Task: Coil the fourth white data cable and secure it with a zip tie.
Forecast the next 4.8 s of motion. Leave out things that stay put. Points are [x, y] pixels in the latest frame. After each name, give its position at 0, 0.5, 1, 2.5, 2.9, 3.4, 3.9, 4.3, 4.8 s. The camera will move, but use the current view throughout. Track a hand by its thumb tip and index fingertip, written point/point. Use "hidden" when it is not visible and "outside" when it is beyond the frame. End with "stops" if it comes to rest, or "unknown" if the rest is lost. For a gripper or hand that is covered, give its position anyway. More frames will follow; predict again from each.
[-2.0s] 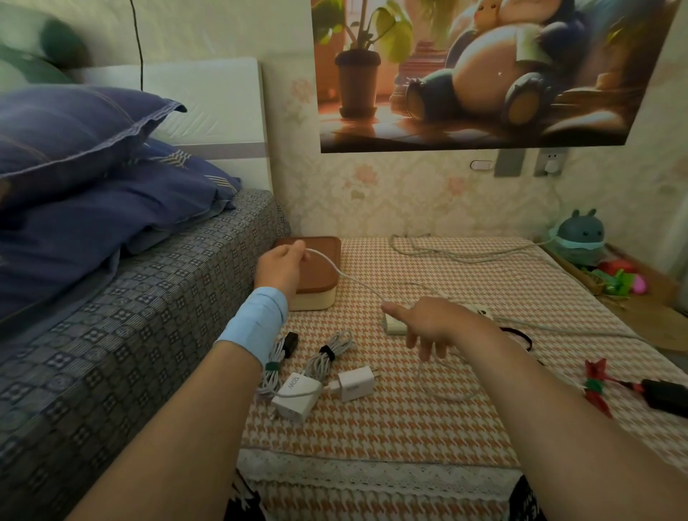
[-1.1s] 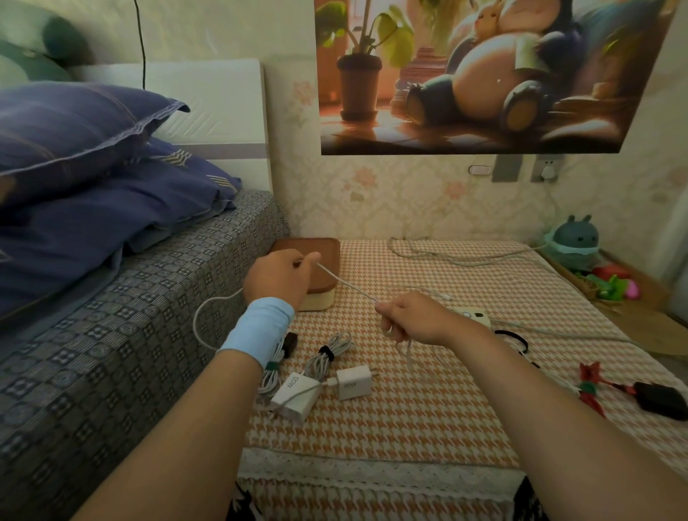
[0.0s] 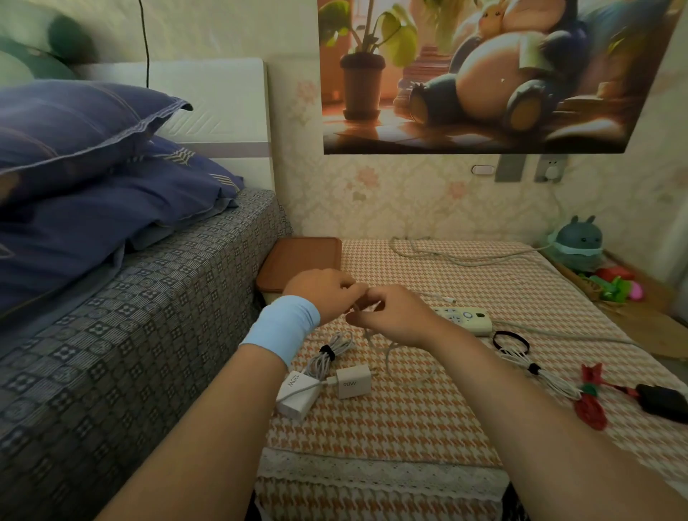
white data cable with charger plug: [363, 314] [335, 277] [308, 279] [374, 315] [349, 302] [337, 278] [352, 306] [340, 286] [344, 312]
left hand: [364, 284]/[354, 303] [274, 249]/[276, 272] [224, 245]/[243, 261] [360, 275]/[364, 274] [336, 305]/[347, 314] [250, 243]/[254, 269] [354, 292]/[363, 289] [298, 250]/[291, 273] [311, 289]/[334, 263]
right hand: [345, 316]/[349, 311] [377, 292]/[368, 274] [368, 302]/[374, 279] [362, 306]/[369, 295] [367, 315]/[356, 319] [374, 305]/[385, 333] [353, 299]/[348, 299] [362, 309]/[364, 328] [353, 314]/[348, 334]

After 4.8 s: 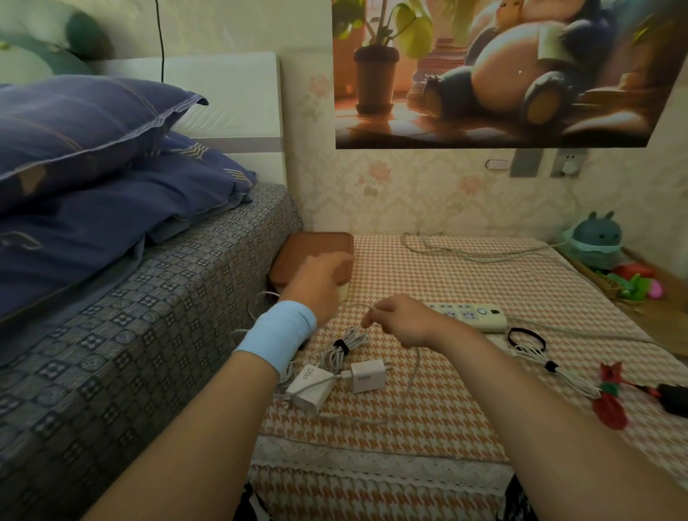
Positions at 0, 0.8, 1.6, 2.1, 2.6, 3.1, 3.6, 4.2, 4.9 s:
white data cable with charger plug: [360, 306] [347, 301] [328, 331] [353, 338] [415, 311] [411, 276] [365, 271] [386, 300] [367, 309]
left hand: [327, 283]/[350, 258] [303, 295]/[327, 273] [322, 292]/[313, 264] [339, 339]/[336, 324] [391, 298]/[385, 300] [366, 316]/[354, 317] [305, 245]/[309, 245] [347, 283]/[333, 306] [347, 327]/[354, 329]
right hand: [369, 309]/[364, 328] [365, 313]/[361, 333] [338, 352]/[351, 362] [364, 343]/[361, 358] [419, 336]/[408, 336] [434, 281]/[450, 297] [386, 287]/[373, 305] [435, 341]/[437, 343] [380, 306]/[379, 322]

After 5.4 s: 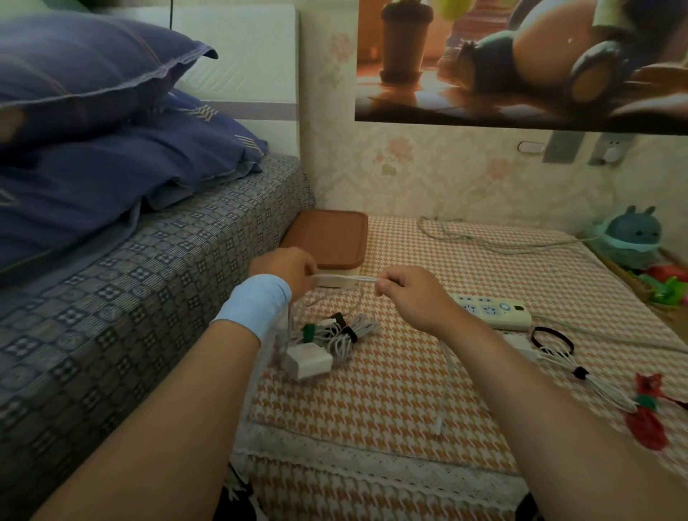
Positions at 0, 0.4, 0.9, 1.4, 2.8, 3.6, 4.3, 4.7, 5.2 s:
white data cable with charger plug: [353, 278] [352, 287] [346, 297] [354, 251] [447, 244] [462, 249] [458, 291] [454, 311] [435, 300]
white 50W charger with bundled cable: [307, 361] [283, 343] [313, 350] [322, 356] stops
left hand: [318, 277]/[314, 280] [305, 308]/[301, 275] [291, 317]/[294, 318] [314, 261]/[299, 223] [382, 178]/[394, 196] [390, 179]/[401, 191] [349, 242]/[345, 225] [448, 268]/[442, 308] [387, 227]/[398, 248]
right hand: [378, 277]/[375, 296] [384, 283]/[376, 298] [378, 293]/[377, 308] [400, 259]/[390, 270] [444, 303]/[427, 313] [418, 299]/[424, 313] [445, 321]/[451, 339] [432, 295]/[434, 319] [432, 305]/[420, 319]

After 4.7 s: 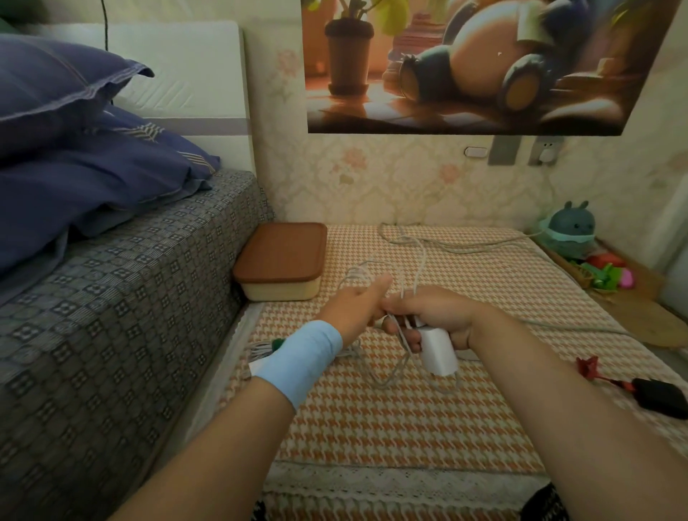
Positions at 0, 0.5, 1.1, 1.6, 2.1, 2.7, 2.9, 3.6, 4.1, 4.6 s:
white data cable with charger plug: [400, 317] [381, 308] [387, 313] [388, 308] [417, 309] [415, 303] [407, 314] [384, 333] [390, 316] [428, 331]
left hand: [391, 276]/[390, 315] [332, 239]/[343, 260] [332, 245]/[346, 256] [337, 250]/[366, 279] [331, 349]/[333, 355] [383, 310]/[395, 330] [364, 276]/[368, 280] [297, 252]/[305, 252] [303, 263]/[294, 303] [409, 344]/[419, 284]
right hand: [379, 303]/[382, 327] [378, 314]/[368, 328] [362, 320]/[354, 324] [370, 315]/[363, 338] [413, 277]/[404, 291] [402, 273]/[394, 289] [380, 284]/[377, 304] [379, 369]/[387, 360] [377, 308]/[371, 345] [393, 343]/[421, 356]

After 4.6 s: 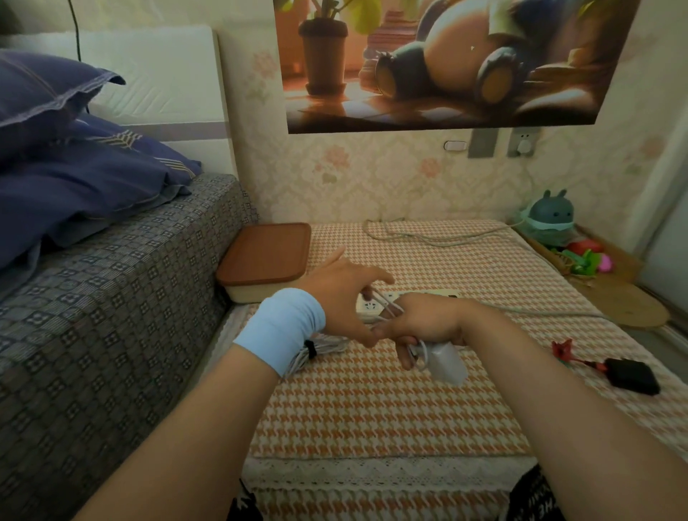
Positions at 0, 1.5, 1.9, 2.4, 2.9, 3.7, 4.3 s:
white data cable with charger plug: [403, 322] [396, 304] [372, 294] [379, 299] [367, 320] [368, 328] [390, 324]
left hand: [384, 337]/[393, 277] [344, 271]/[346, 291] [324, 277]/[329, 295] [326, 251]/[338, 266] [335, 247]/[335, 266] [320, 256]/[303, 281] [368, 345]/[376, 311]
right hand: [369, 337]/[398, 348] [406, 328]/[401, 329] [395, 305]/[386, 314] [351, 315]/[353, 318] [344, 367]/[362, 368] [360, 355]/[348, 351] [379, 336]/[375, 351]

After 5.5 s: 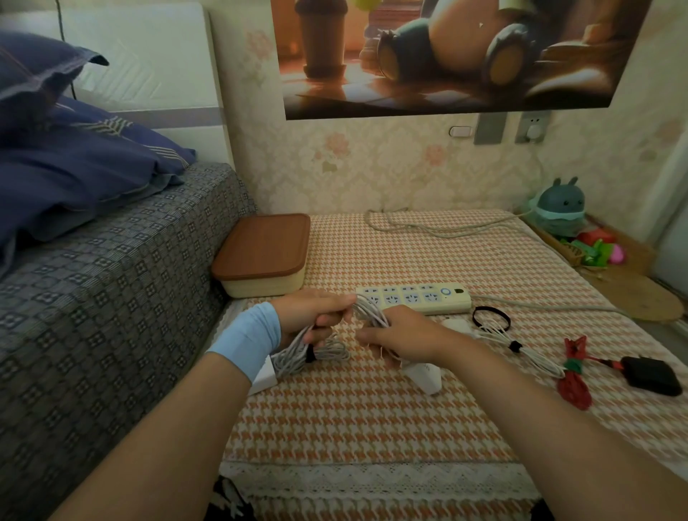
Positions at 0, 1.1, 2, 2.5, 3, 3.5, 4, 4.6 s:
white data cable with charger plug: [371, 317] [377, 301] [361, 330] [371, 332] [387, 338] [384, 340] [384, 340] [392, 340]
left hand: [358, 294]/[351, 320] [380, 292]/[369, 302] [373, 299]/[387, 306] [406, 327]/[396, 326] [424, 336]/[404, 325] [424, 340]/[431, 341] [417, 339]/[392, 342] [411, 342]/[404, 325]
right hand: [356, 333]/[371, 345] [375, 316]/[385, 330] [364, 331]/[348, 329] [377, 267]/[376, 286] [395, 272]/[423, 298] [383, 279]/[392, 304] [395, 277]/[417, 301] [399, 281]/[420, 301]

